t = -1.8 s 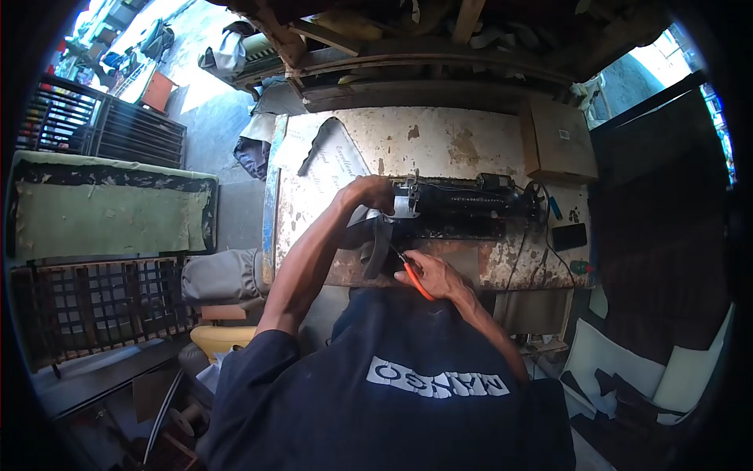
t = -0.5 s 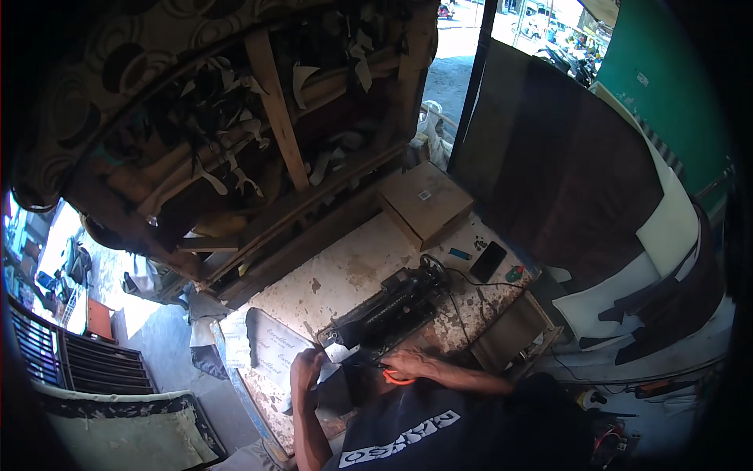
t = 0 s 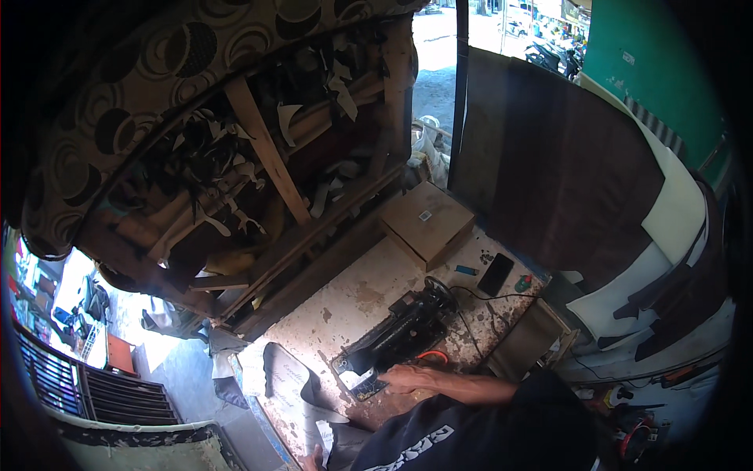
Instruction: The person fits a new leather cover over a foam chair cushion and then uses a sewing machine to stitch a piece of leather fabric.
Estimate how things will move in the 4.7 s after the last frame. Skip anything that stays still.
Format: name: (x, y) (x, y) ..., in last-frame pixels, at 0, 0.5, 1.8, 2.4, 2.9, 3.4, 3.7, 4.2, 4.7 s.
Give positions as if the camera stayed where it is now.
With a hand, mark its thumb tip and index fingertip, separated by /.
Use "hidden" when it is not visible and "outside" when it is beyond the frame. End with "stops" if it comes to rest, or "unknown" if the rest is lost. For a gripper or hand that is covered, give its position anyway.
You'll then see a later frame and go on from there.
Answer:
brown leather cover with white printed backing: (304, 412) (310, 410) (349, 423) (344, 422) (342, 421) (351, 419) (340, 423) (350, 417) (359, 434)
left hand: (317, 434)/(301, 440) (309, 419)/(298, 425) (400, 444)/(395, 440) (388, 445)/(385, 435) (379, 437)/(357, 433) (370, 438)/(358, 436) (386, 429)/(367, 427) (391, 425)/(365, 421) (320, 459)/(326, 453)
right hand: (390, 391)/(382, 379) (371, 423)/(353, 407) (410, 459)/(399, 456) (388, 439)/(383, 425) (370, 431)/(371, 418) (402, 412)/(399, 404) (378, 418)/(372, 405) (389, 386)/(382, 385) (414, 395)/(406, 393)

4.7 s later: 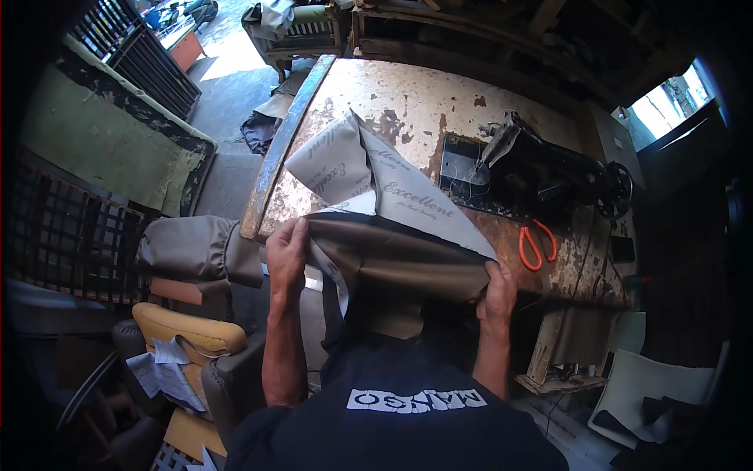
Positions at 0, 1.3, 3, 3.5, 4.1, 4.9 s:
brown leather cover with white printed backing: (388, 235) (377, 244) (383, 259) (252, 436) (164, 411) (169, 350)
small leather offcut with white printed backing: (171, 352) (171, 352) (171, 352) (171, 352) (171, 352) (180, 365)
left hand: (303, 220)/(316, 222) (234, 199)/(234, 201) (339, 254)/(345, 235) (249, 378)/(251, 362) (230, 412)/(233, 410) (130, 329)/(127, 325)
right hand: (492, 256)/(482, 246) (515, 213)/(509, 206) (421, 225)/(419, 215) (268, 366)/(237, 343) unknown

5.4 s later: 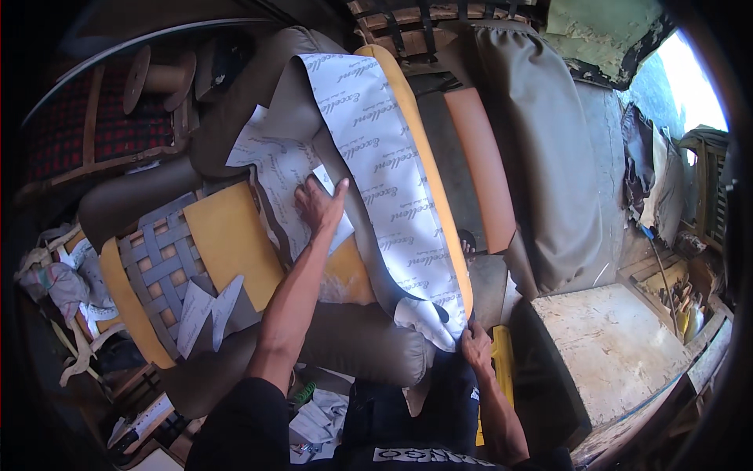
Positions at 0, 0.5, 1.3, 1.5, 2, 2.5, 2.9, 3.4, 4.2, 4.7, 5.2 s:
brown leather cover with white printed backing: (382, 188) (395, 192) (388, 182) (388, 183) (401, 175) (409, 179) (393, 162) (387, 167) (387, 176) (396, 181) (394, 190)
small leather offcut with white printed backing: (333, 212) (302, 240) (285, 221) stops
left hand: (337, 184)/(307, 181) (268, 223)/(262, 222) (345, 114)/(336, 118) (354, 100)/(369, 98) (383, 78)/(375, 67) (397, 79)/(374, 56) (398, 80)/(370, 48) (397, 81)/(367, 49) (379, 44)/(356, 47) (400, 93)/(378, 64) (417, 159)/(412, 125)
right hand: (466, 329)/(466, 324) (467, 327)/(466, 328) (363, 58)/(382, 75) (364, 50)/(366, 56) (375, 42)/(381, 45) (352, 82)/(368, 47) (371, 37)/(389, 39) (370, 49)/(391, 67) (385, 61)/(391, 67) (390, 62)/(394, 61) (433, 246)/(452, 212)

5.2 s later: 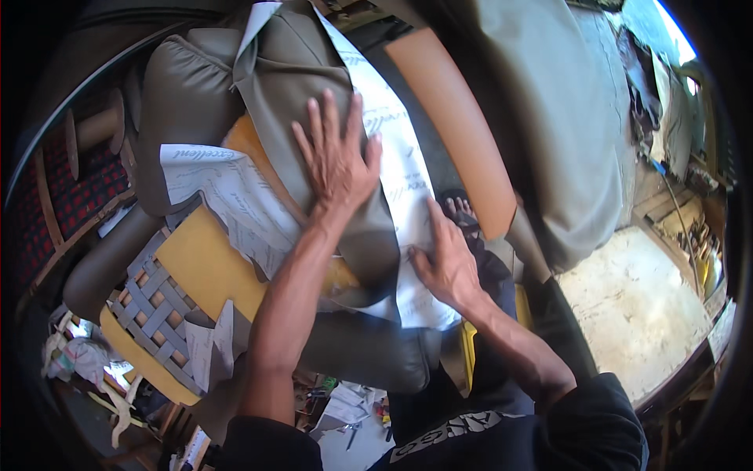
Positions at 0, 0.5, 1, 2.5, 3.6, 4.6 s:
brown leather cover with white printed backing: (353, 188) (373, 224) (382, 215) (370, 188) (377, 192) (369, 192)
left hand: (375, 140)/(356, 98) (437, 332)/(447, 319) (447, 339)/(448, 327) (435, 324)/(440, 295) (428, 327)/(433, 296) (433, 339)/(433, 314)
right hand: (417, 245)/(433, 198) (461, 297)/(461, 290) (464, 302)/(464, 296) (457, 260)/(442, 256) (481, 224)/(460, 227) (475, 262)/(451, 261)

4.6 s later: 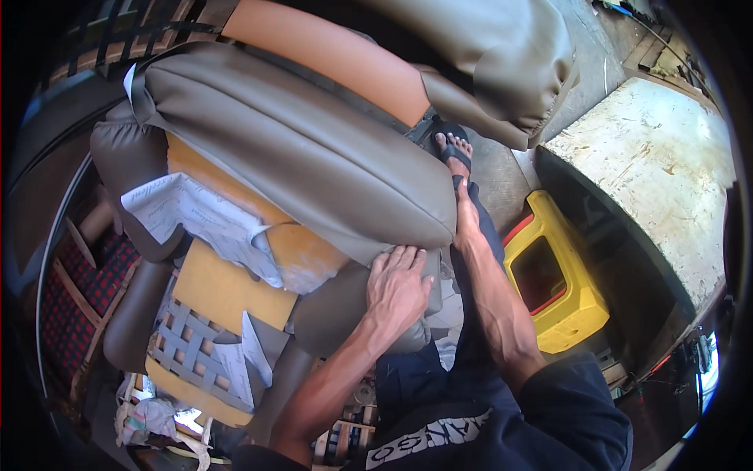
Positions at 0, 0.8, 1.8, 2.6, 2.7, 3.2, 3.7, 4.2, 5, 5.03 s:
brown leather cover with white printed backing: (306, 153) (308, 153) (322, 150) (283, 137) (276, 138) (260, 139) (270, 131) (279, 125) (274, 126) (267, 128)
left hand: (430, 279)/(420, 250) (433, 258)/(414, 237) (325, 210)/(315, 213) (223, 127)/(219, 147) (199, 123)/(197, 143) (183, 123)/(200, 137) (188, 121)/(203, 123) (200, 118)/(213, 121) (192, 120)/(209, 128) (194, 124)/(205, 134)
right hand: (462, 180)/(441, 192) (447, 162)/(448, 170) (465, 173)/(463, 175) (277, 120)/(299, 71) (231, 102)/(256, 57) (171, 83)/(159, 76) (182, 97)/(185, 89) (195, 94)/(197, 93) (199, 98)/(207, 85) (200, 102)/(207, 90)

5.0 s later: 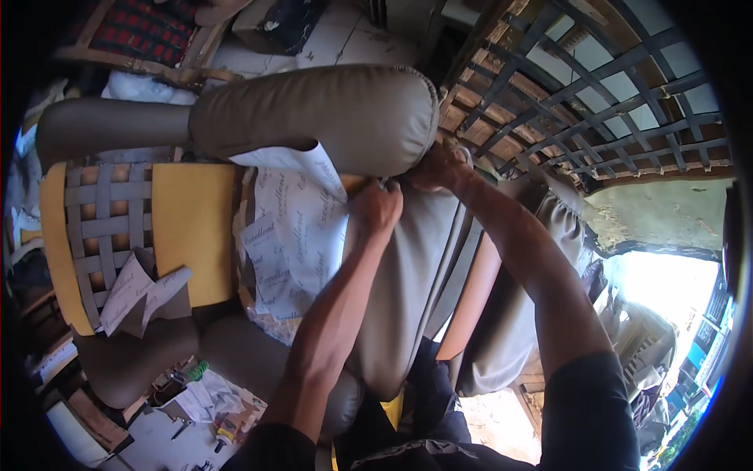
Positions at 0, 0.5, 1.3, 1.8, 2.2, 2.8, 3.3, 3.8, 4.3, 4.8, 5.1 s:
brown leather cover with white printed backing: (406, 271) (412, 273) (410, 284) (408, 271) (411, 264) (413, 269) (404, 260) (412, 258) (397, 254) (404, 256) (396, 261)
left hand: (392, 182)/(376, 184) (436, 185)/(419, 166) (432, 227)/(417, 193) (437, 213)/(408, 181) (438, 202)/(408, 170) (425, 163)/(401, 159) (414, 154)/(407, 150) (417, 172)/(400, 168) (407, 235)/(395, 201) (423, 233)/(419, 194) (473, 168)/(459, 134)
right hand: (411, 176)/(415, 166) (435, 160)/(433, 158) (435, 219)/(429, 200) (451, 137)/(445, 136) (451, 143)/(451, 142) (459, 183)/(450, 182) (450, 134)/(444, 144) (480, 129)/(469, 143) (462, 131)/(450, 149) (447, 161)/(445, 155) (447, 149)/(449, 150)

